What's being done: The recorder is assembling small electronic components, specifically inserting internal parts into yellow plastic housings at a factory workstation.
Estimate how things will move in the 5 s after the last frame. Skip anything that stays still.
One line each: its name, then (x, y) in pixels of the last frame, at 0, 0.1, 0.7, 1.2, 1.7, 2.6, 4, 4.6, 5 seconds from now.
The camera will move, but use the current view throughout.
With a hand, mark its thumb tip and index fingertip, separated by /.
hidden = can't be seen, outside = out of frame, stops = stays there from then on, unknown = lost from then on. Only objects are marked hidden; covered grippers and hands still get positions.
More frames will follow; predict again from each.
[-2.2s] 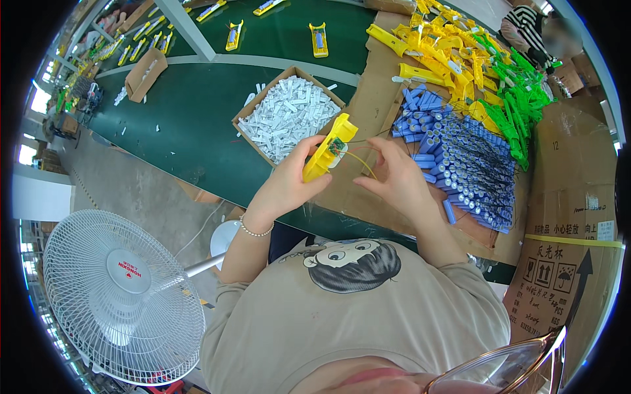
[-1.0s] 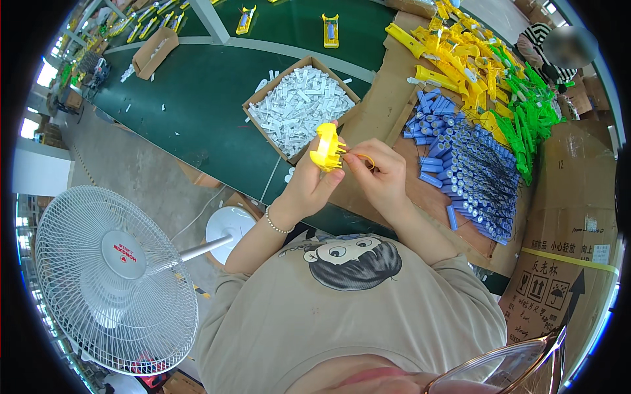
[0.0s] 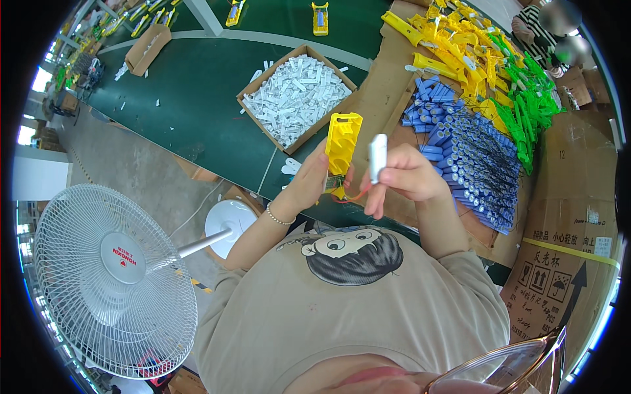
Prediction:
yellow plastic housing: (341, 153) (341, 153) (357, 157) (345, 190) (347, 145) (334, 153) (318, 168) (252, 168) (262, 153)
blue cylindrical battery: hidden hidden hidden hidden hidden hidden (328, 166) (262, 160) (271, 146)
left hand: (329, 153)/(351, 138) (330, 154)/(352, 139) (354, 178)/(354, 137) (347, 181)/(350, 161) (348, 174)/(344, 136) (339, 168)/(342, 146) (320, 178)/(319, 161) (262, 172)/(252, 158) (274, 158)/(259, 141)
right hand: (387, 177)/(362, 184) (373, 165)/(360, 186) (359, 157)/(362, 133) (373, 157)/(356, 138) (359, 154)/(359, 140) (432, 168)/(431, 166) (312, 152)/(306, 134) (291, 113)/(291, 111) (289, 116)/(287, 114)

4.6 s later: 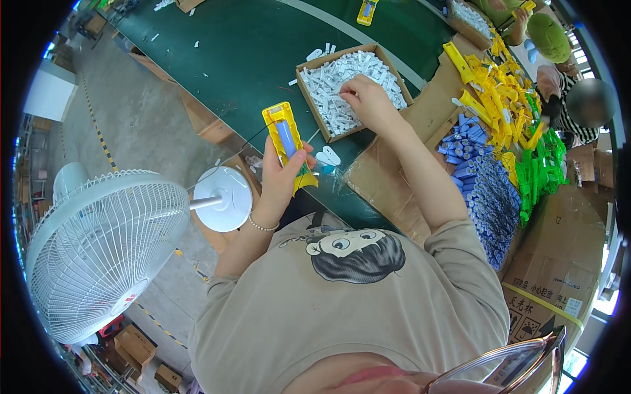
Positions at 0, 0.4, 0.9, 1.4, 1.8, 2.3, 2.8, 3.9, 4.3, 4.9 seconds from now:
yellow plastic housing: (288, 144) (304, 130) (311, 121) (315, 124) (357, 149) (365, 153) (366, 175) (441, 35) stops
blue cylindrical battery: (286, 138) (300, 126) (305, 121) (306, 124) (352, 146) (359, 148) (361, 171) (443, 36) stops
small white plastic clip: hidden hidden (338, 133) (347, 137) (360, 122) (367, 121) (378, 148) hidden hidden hidden
yellow plastic housing: hidden hidden hidden hidden hidden hidden hidden (466, 105) (468, 103) (553, 95)
left hand: (303, 151)/(294, 134) (319, 141)/(307, 119) (334, 134)/(316, 112) (338, 135)/(322, 117) (358, 162)/(357, 144) (364, 164)/(366, 151) (358, 179)/(362, 164) (300, 165)/(301, 152) (298, 162)/(299, 150) (289, 168)/(292, 157)
right hand: (343, 103)/(342, 100) (336, 105)/(335, 102) (341, 130)/(340, 128) (355, 141)/(358, 146) (372, 127)/(370, 132) (375, 125)/(377, 132) (384, 149)/(372, 143) (487, 114)/(485, 109) (482, 120)/(480, 110) (553, 107)/(551, 101)

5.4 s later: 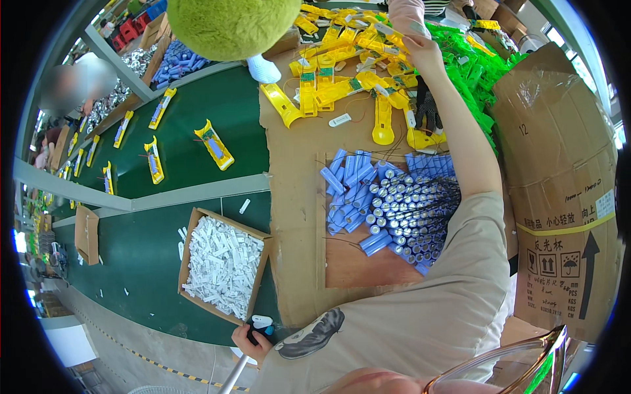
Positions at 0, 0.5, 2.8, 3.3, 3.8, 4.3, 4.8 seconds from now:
yellow plastic housing: (372, 71) (350, 143) stops
yellow plastic housing: hidden (449, 100) (449, 100) (456, 99) (386, 124) (396, 142) (396, 142)
yellow plastic housing: (383, 120) (383, 120) (383, 120) (383, 120) (376, 122) (372, 123) (460, 29)
right hand: (404, 39)/(404, 38) (376, 122)/(360, 110) (442, 49)/(449, 48) (461, 97)/(460, 92) (384, 113)/(362, 108) (384, 126)/(370, 112) (450, 33)/(455, 34)

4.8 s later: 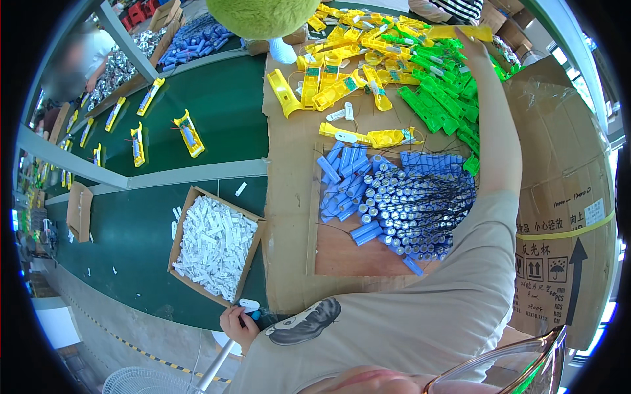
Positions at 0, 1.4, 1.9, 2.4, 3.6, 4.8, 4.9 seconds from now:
yellow plastic housing: (311, 87) (311, 87) (312, 97) (319, 118) (170, 227) (314, 354) (307, 342)
left hand: (242, 315)/(242, 310) (249, 327)/(248, 322) (250, 323)/(249, 318) (250, 321)/(250, 316) (248, 312)/(246, 310) (320, 352)/(311, 327) (321, 341)/(300, 315)
right hand: (450, 37)/(455, 38) (328, 43)/(332, 40) (302, 62)/(303, 56) (317, 89)/(313, 82) (266, 150)/(234, 134) (322, 352)/(301, 351) (317, 361)/(302, 354)

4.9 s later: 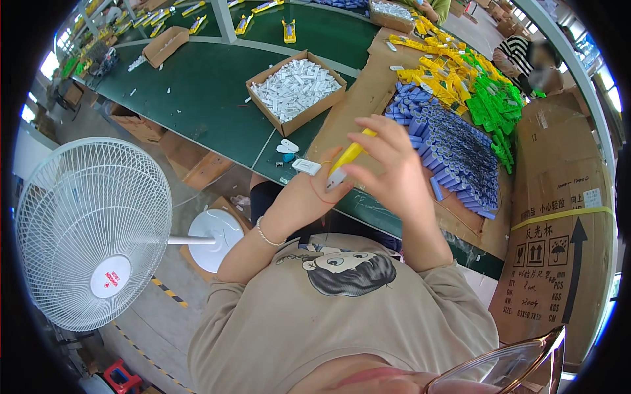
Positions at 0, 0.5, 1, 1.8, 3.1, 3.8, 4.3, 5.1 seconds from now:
yellow plastic housing: (350, 156) (325, 137) (306, 155) (262, 151) (281, 165) (290, 144) (277, 143) (325, 181)
left hand: (348, 186)/(343, 156) (331, 165)/(317, 138) (305, 149)/(329, 140) (254, 140)/(249, 128) (270, 140)/(254, 125) (296, 147)/(303, 115) (278, 139)/(283, 124) (322, 170)/(338, 166)
right hand: (350, 174)/(354, 139) (334, 155)/(338, 142) (332, 201)/(319, 197) (340, 203)/(334, 200) (303, 205)/(324, 150) (337, 167)/(313, 171) (348, 197)/(335, 176) (371, 163)/(368, 157)

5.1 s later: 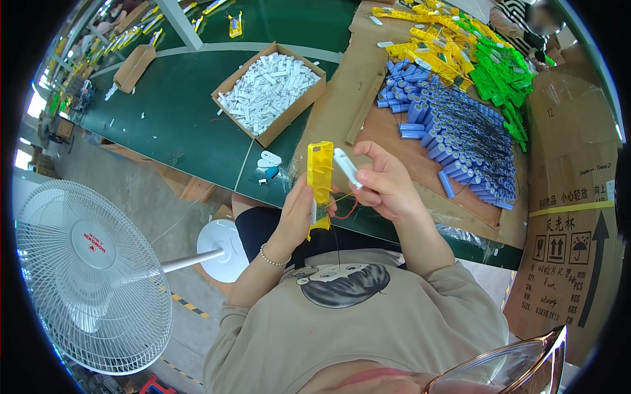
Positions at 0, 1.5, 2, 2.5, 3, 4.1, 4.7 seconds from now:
yellow plastic housing: (319, 185) (331, 199) (311, 172) (313, 179) (324, 182) (282, 190) (264, 191)
blue cylindrical battery: hidden hidden hidden (411, 128) (376, 160) (278, 191) (262, 189)
left hand: (308, 184)/(328, 173) (335, 201)/(324, 166) (319, 193)/(310, 169) (318, 190)/(318, 170) (333, 202)/(319, 158) (292, 202)/(278, 170) (274, 202)/(262, 171)
right hand: (362, 172)/(358, 163) (337, 183)/(332, 161) (323, 208)/(331, 209) (415, 139)/(414, 135) (372, 161)/(377, 139) (275, 182)/(273, 169) (255, 183)/(256, 172)

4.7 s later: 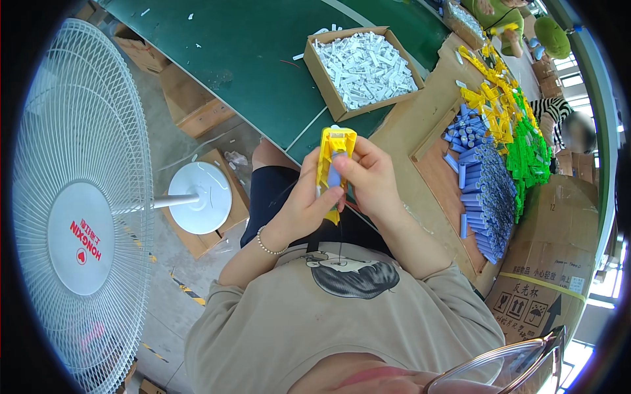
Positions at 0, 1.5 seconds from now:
yellow plastic housing: (334, 171) (350, 152)
blue cylindrical battery: (335, 169) (350, 159)
left hand: (341, 188)/(334, 147) (372, 183)/(358, 147)
right hand: (336, 161)/(331, 146) (388, 181)/(391, 175)

